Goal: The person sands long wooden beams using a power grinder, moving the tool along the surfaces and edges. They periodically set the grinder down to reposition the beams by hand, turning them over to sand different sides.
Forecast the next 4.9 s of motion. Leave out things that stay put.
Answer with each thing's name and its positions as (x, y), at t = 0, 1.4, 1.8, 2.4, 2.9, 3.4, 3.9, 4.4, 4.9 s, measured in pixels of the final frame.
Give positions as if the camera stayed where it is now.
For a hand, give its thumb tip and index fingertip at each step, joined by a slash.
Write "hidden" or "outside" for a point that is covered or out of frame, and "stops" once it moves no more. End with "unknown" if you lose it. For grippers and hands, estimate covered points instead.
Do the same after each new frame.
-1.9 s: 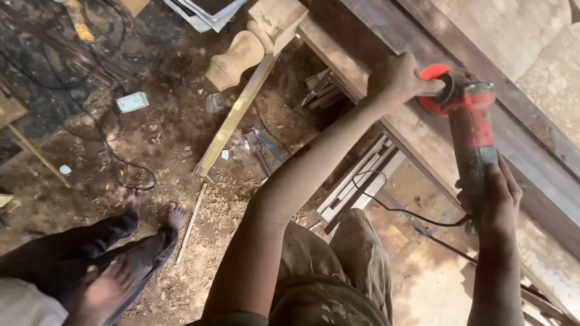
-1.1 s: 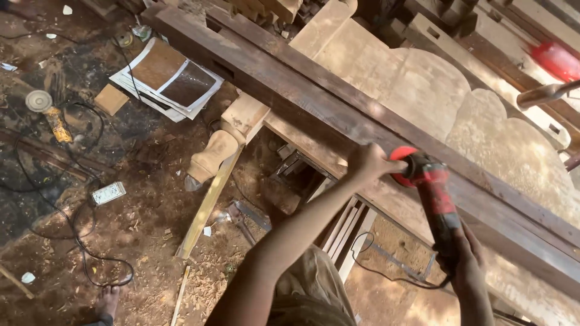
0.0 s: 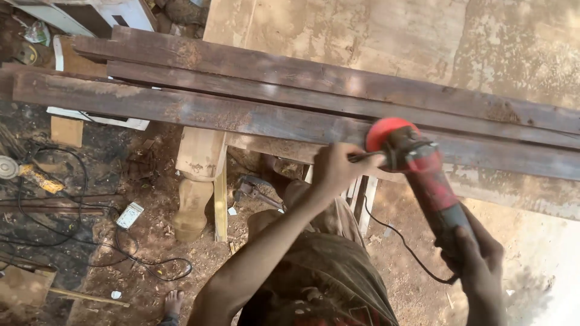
red angle grinder: (430, 184) (195, 143) (229, 179) (203, 157) (341, 241) (434, 309) (384, 292) (381, 279) (379, 269)
long dark wooden beam with pale edge: (317, 129) (317, 129) (317, 129) (317, 129) (317, 129) (421, 164) (412, 176) (360, 160) (351, 165)
left hand: (380, 163)/(364, 169) (127, 143)/(132, 139) (169, 171)/(168, 174) (150, 165)/(130, 184) (264, 220)/(249, 215) (150, 149)/(168, 119) (110, 138)/(122, 130) (157, 88)/(152, 103) (159, 156)/(169, 132)
right hand: (458, 232)/(458, 210) (230, 196)/(243, 161) (270, 221)/(282, 187) (257, 205)/(271, 183) (318, 256)/(323, 230) (417, 311)/(432, 288) (367, 294)/(382, 276) (360, 276)/(364, 260) (367, 271)/(376, 255)

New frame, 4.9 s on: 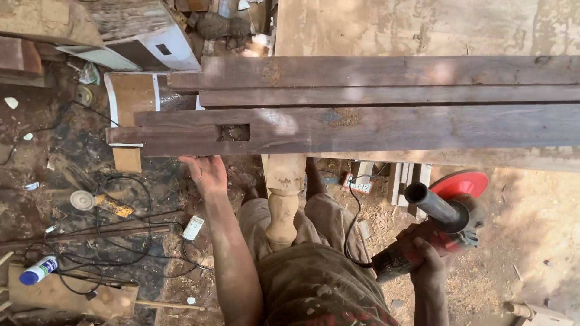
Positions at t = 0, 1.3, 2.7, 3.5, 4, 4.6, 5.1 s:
red angle grinder: (435, 237) (361, 199) (326, 176) (330, 179) (294, 182) (408, 195) (282, 151)
long dark wooden beam with pale edge: (381, 129) (327, 164) stops
left hand: (183, 160)/(188, 136) (228, 201)/(226, 181) (271, 161)/(257, 168) (285, 176)/(272, 182) (254, 185)/(247, 188) (375, 168)/(348, 160) (246, 144)/(234, 149)
right hand: (422, 242)/(428, 223) (349, 213)/(354, 201) (324, 192)/(336, 169) (346, 198)/(355, 178) (309, 202)/(316, 178) (410, 217)/(413, 207) (287, 168)/(298, 153)

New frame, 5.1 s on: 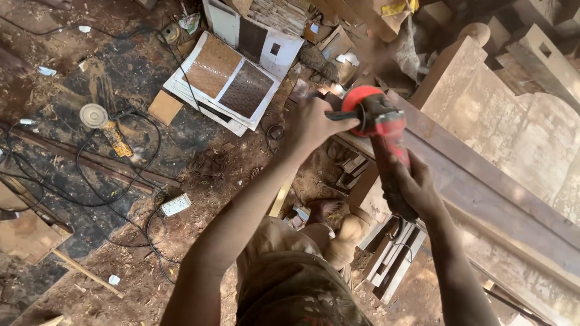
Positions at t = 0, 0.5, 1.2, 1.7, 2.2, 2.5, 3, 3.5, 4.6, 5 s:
red angle grinder: (388, 145) (376, 137) (370, 129) (350, 141) (344, 128) (409, 178) (548, 299) (437, 163) outside outside
left hand: (358, 125)/(333, 125) (341, 126)/(319, 130) (332, 113)/(314, 113) (309, 117)/(292, 118) (313, 126)/(295, 123) (380, 153)/(358, 152) (543, 265)/(510, 244) (410, 153)/(387, 147) outside/(549, 259) outside
right hand: (395, 160)/(390, 154) (385, 152)/(379, 145) (374, 142)/(370, 135) (354, 144)/(351, 135) (354, 150)/(355, 136) (410, 202)/(424, 173) (538, 313)/(547, 300) (440, 198)/(450, 174) outside outside

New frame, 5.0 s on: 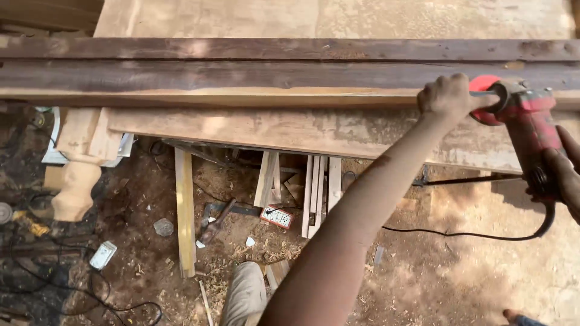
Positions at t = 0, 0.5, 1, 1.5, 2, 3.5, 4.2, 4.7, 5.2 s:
red angle grinder: (529, 127) (393, 72) (263, 85) (460, 109) (544, 117) outside (382, 113) outside (505, 132)
left hand: (491, 98)/(453, 100) (354, 56)/(329, 70) (223, 84)/(213, 96) (407, 103)/(383, 119) (491, 98)/(457, 109) outside (342, 123)/(329, 127) (576, 181)/(534, 183) (470, 117)/(435, 130)
right hand: (539, 150)/(547, 125) (413, 89)/(417, 62) (295, 93)/(288, 71) (488, 136)/(479, 113) (570, 139)/(559, 120) outside (441, 139)/(426, 111) outside (537, 164)/(525, 145)

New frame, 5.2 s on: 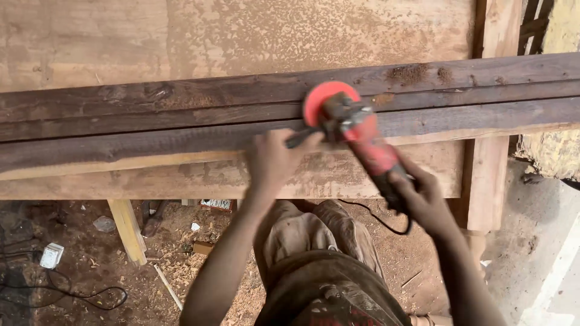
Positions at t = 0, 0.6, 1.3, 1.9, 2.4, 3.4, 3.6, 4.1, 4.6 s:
red angle grinder: (365, 143) (400, 164) outside (448, 145) outside (511, 163) (427, 163) outside (561, 181)
left hand: (321, 137)/(299, 150) (343, 164)/(326, 172) outside/(572, 156) (411, 140)/(380, 143) (559, 144)/(504, 151) (463, 151)/(426, 159) (367, 163)/(352, 164) outside/(561, 169) (541, 153)/(490, 157)
right hand: (395, 176)/(394, 148) (434, 210)/(430, 175) outside (496, 180)/(486, 149) outside (557, 208)/(548, 176) (505, 206)/(490, 169) outside (564, 217)/(562, 193)

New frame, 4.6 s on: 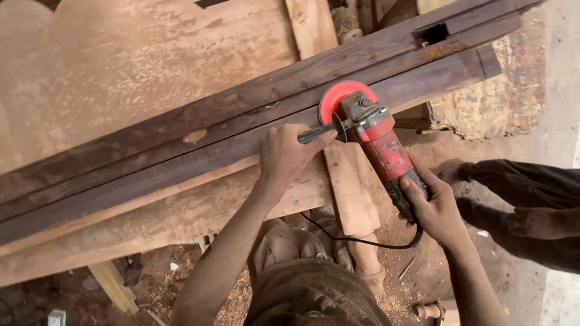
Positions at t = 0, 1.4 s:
red angle grinder: (382, 148) (510, 196)
left hand: (336, 133)/(312, 147) (504, 162)/(473, 151)
right hand: (404, 180)/(406, 154) (483, 208)/(481, 201)

